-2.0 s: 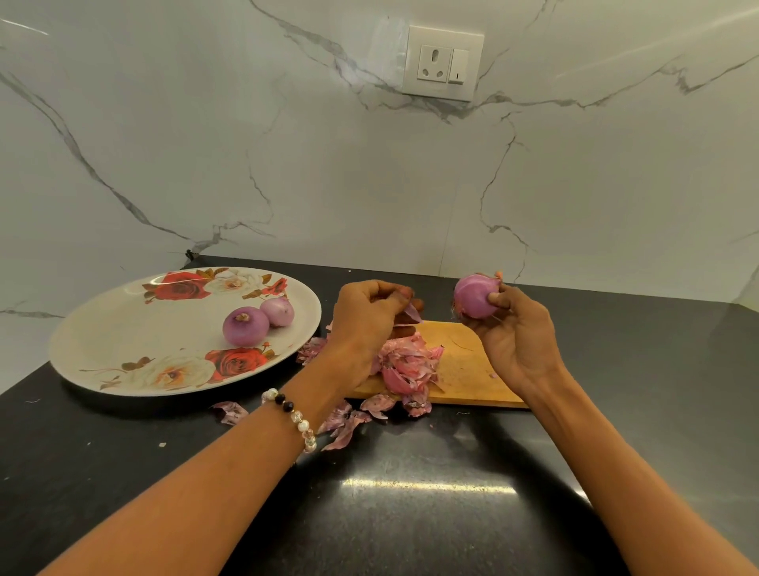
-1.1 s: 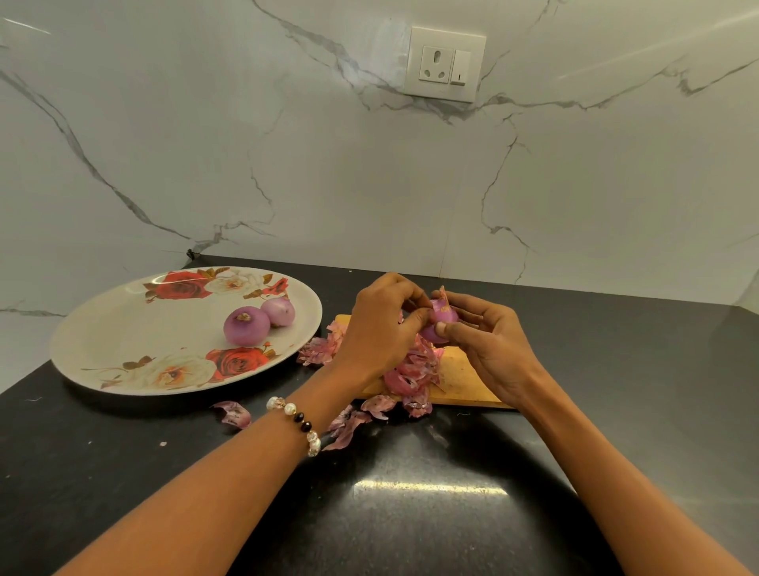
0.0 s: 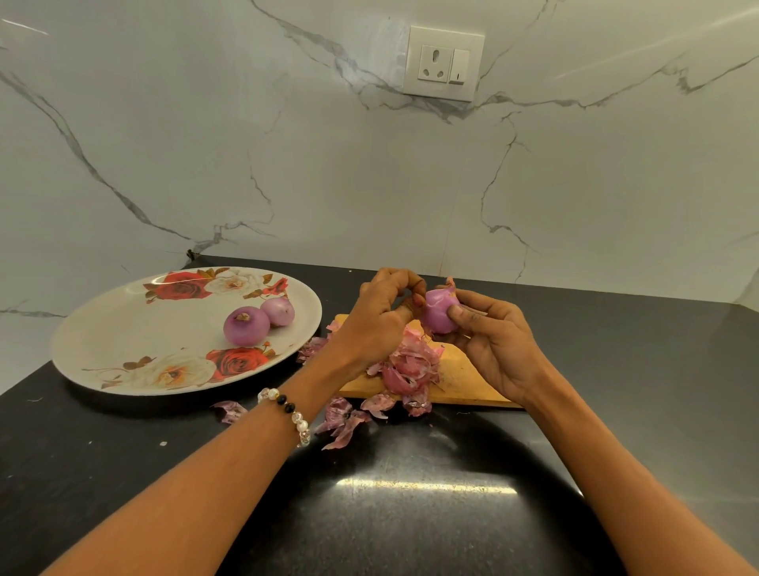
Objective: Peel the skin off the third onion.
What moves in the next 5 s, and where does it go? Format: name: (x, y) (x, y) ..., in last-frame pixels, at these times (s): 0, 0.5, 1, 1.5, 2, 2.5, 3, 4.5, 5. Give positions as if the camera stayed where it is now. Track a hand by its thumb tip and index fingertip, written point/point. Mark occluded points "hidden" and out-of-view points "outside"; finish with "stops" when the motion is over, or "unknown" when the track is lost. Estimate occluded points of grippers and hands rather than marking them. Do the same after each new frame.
purple onion: (440, 311) (443, 306) (438, 312) (446, 316) (438, 331) (434, 329) (433, 325) (464, 297) (513, 290)
left hand: (415, 301)/(429, 298) (413, 295)/(424, 295) (405, 308)/(427, 311) (421, 291)/(421, 309) (427, 311)/(433, 299) (423, 312)/(418, 306) (412, 305)/(409, 306) (400, 293)/(409, 299) (436, 322)/(440, 322)
right hand: (452, 312)/(433, 292) (457, 306)/(442, 291) (452, 310)/(433, 298) (456, 318)/(443, 297) (442, 342)/(430, 306) (429, 340)/(424, 298) (423, 343)/(424, 294) (470, 303)/(465, 274) (526, 291)/(519, 274)

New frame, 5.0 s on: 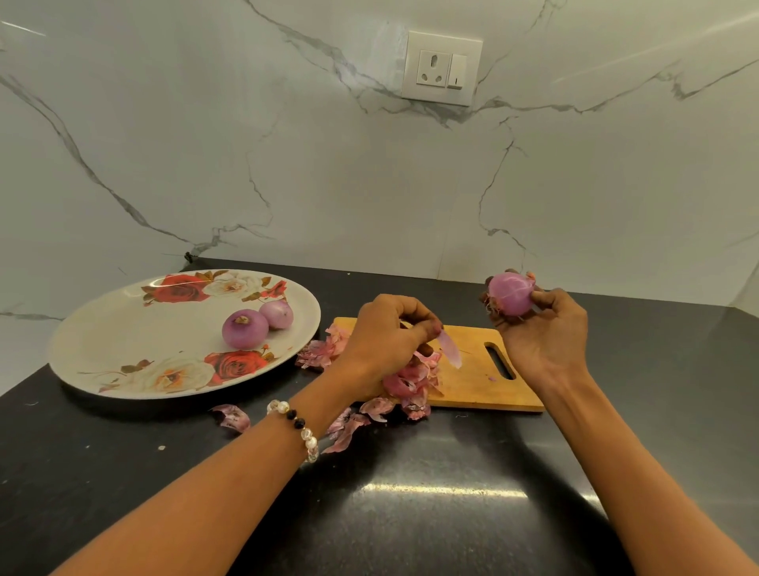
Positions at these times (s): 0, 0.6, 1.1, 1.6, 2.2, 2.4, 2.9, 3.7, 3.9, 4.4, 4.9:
purple onion: (511, 293) (458, 322) (444, 339) (436, 334) (437, 326) (436, 324) (438, 323) (435, 326) (435, 327) (439, 321) (449, 315)
left hand: (435, 325)/(439, 325) (436, 305)/(438, 294) (438, 318)/(439, 306) (424, 314)/(422, 314) (420, 305)/(421, 306) (420, 304)/(420, 305) (422, 306)/(421, 293) (417, 301)/(420, 294) (414, 300)/(414, 294) (396, 296)/(400, 293) (384, 292)/(395, 288)
right hand: (524, 295)/(517, 278) (474, 320)/(444, 290) (450, 347)/(437, 285) (433, 346)/(441, 277) (430, 340)/(448, 272) (431, 341)/(449, 274) (435, 343)/(450, 273) (427, 351)/(445, 273) (425, 351)/(442, 274) (437, 342)/(448, 273) (458, 329)/(459, 274)

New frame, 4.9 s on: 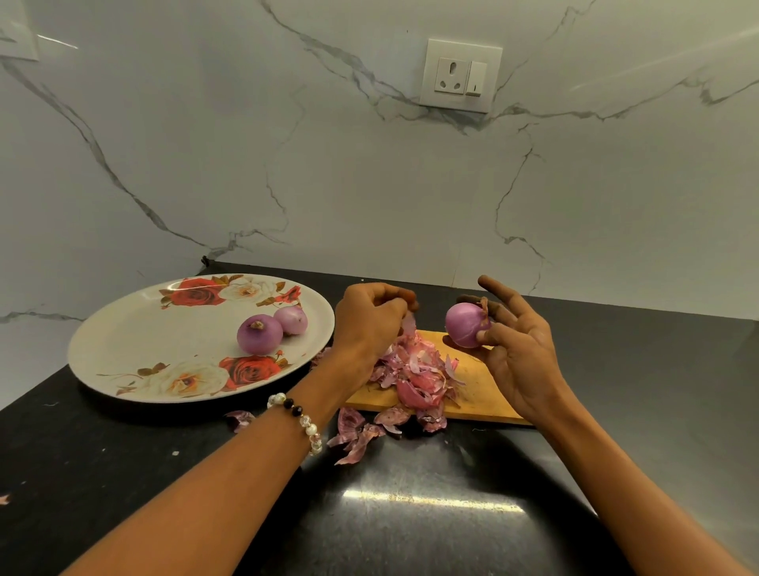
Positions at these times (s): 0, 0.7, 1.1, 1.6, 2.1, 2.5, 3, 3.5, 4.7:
purple onion: (466, 324) (465, 335) (463, 337) (463, 335) (470, 327) (470, 333) (458, 341) (469, 335) (470, 332)
left hand: (400, 300)/(412, 296) (441, 326)/(444, 315) (442, 328)/(444, 315) (433, 326)/(441, 315) (440, 312)/(441, 311) (445, 330)/(446, 324) (431, 335)/(436, 331) (444, 324)/(444, 314) (436, 318)/(442, 327)

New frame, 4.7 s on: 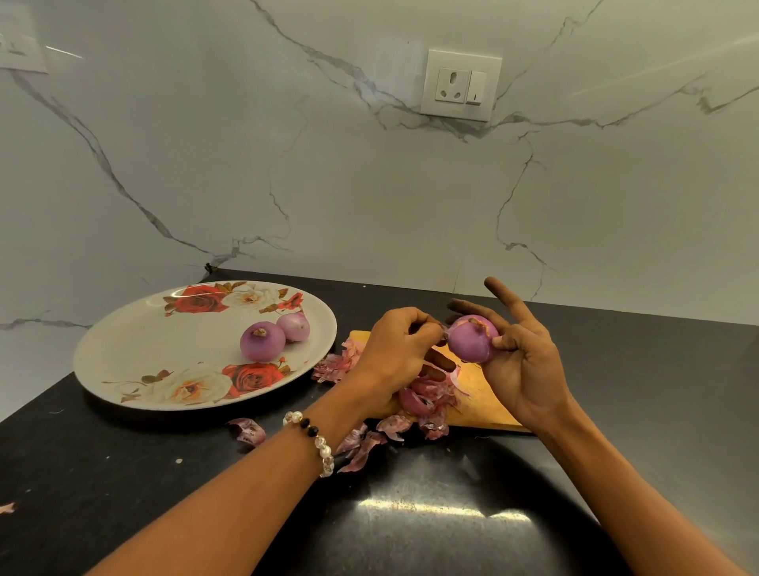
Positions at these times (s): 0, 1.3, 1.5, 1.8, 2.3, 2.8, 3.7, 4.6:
purple onion: (472, 338) (473, 339) (469, 341) (473, 334) (469, 338) (468, 333) (489, 322) (480, 322)
left hand: (437, 325)/(444, 334) (452, 337)/(456, 329) (445, 335)/(452, 328) (444, 323)/(449, 321) (445, 338)/(448, 331) (440, 327)/(439, 330) (454, 326)/(456, 327) (447, 334)/(440, 321)
right hand: (489, 344)/(483, 285) (491, 338)/(478, 296) (487, 341)/(475, 297) (491, 337)/(483, 291) (488, 341)/(479, 291) (484, 340)/(480, 286) (506, 316)/(500, 290) (502, 314)/(492, 290)

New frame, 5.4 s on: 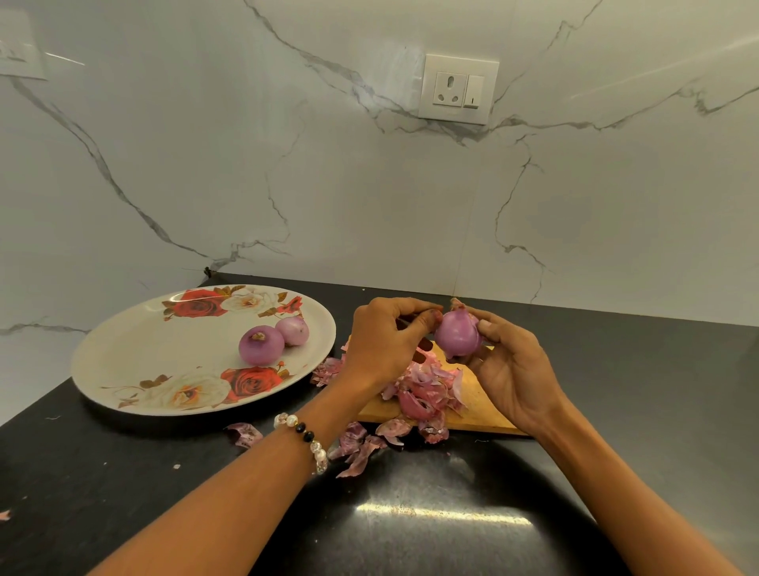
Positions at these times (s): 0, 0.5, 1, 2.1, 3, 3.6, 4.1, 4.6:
purple onion: (458, 333) (458, 335) (456, 337) (454, 341) (451, 346) (458, 339) (451, 353) (458, 341)
left hand: (435, 313)/(437, 306) (435, 323)/(436, 315) (432, 320)/(435, 314) (430, 333)/(432, 326) (433, 328)/(439, 321) (432, 328)/(434, 313) (427, 339)/(429, 338) (436, 326)/(439, 313)
right hand: (475, 324)/(456, 310) (476, 325)/(460, 312) (472, 326)/(459, 313) (469, 329)/(455, 317) (465, 334)/(452, 321) (473, 330)/(459, 318) (463, 339)/(446, 329) (475, 329)/(458, 319)

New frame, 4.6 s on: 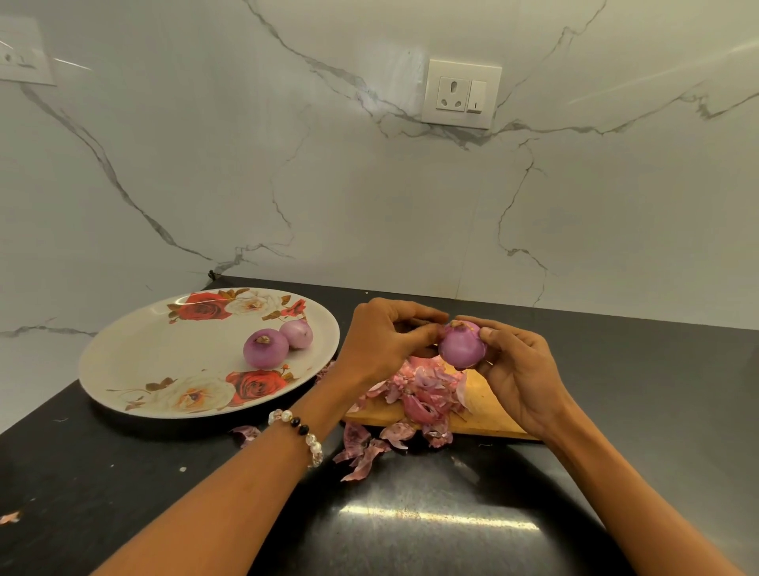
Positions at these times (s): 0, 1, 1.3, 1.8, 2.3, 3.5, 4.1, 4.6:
purple onion: (461, 344) (455, 354) (457, 351) (468, 336) (463, 339) (458, 336) (474, 325) (519, 314)
left hand: (440, 330)/(442, 317) (442, 341)/(444, 332) (436, 331)/(438, 326) (446, 336)/(446, 318) (443, 338)/(444, 321) (430, 331)/(430, 334) (426, 325)/(433, 332) (444, 334)/(452, 342)
right hand: (478, 333)/(461, 323) (469, 342)/(454, 329) (471, 340)/(456, 328) (488, 326)/(468, 321) (483, 329)/(466, 324) (475, 329)/(461, 320) (494, 322)/(487, 318) (532, 318)/(519, 308)

